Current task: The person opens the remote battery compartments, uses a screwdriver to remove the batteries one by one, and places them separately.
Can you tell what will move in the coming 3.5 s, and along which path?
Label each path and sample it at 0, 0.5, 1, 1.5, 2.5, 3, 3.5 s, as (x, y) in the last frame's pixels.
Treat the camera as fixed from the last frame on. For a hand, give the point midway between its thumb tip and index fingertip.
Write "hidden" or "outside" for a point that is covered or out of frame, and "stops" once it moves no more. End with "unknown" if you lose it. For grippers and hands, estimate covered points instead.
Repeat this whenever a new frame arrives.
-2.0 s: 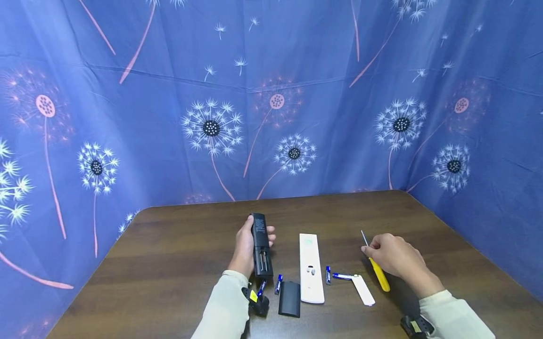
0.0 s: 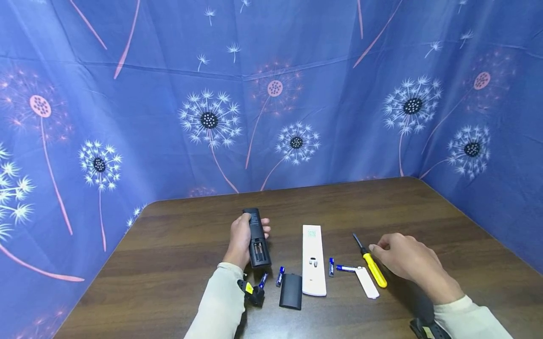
black remote control: (256, 238) (250, 243) (251, 246) (258, 250) (258, 259) stops
blue and silver battery: (263, 282) (263, 282) (263, 282) (272, 284) stops
left hand: (256, 216) (248, 217) (251, 222) (260, 228) (257, 238) (253, 236) (250, 231)
right hand: (381, 250) (384, 249) (383, 250) (384, 251) (377, 252) (366, 252) (359, 245)

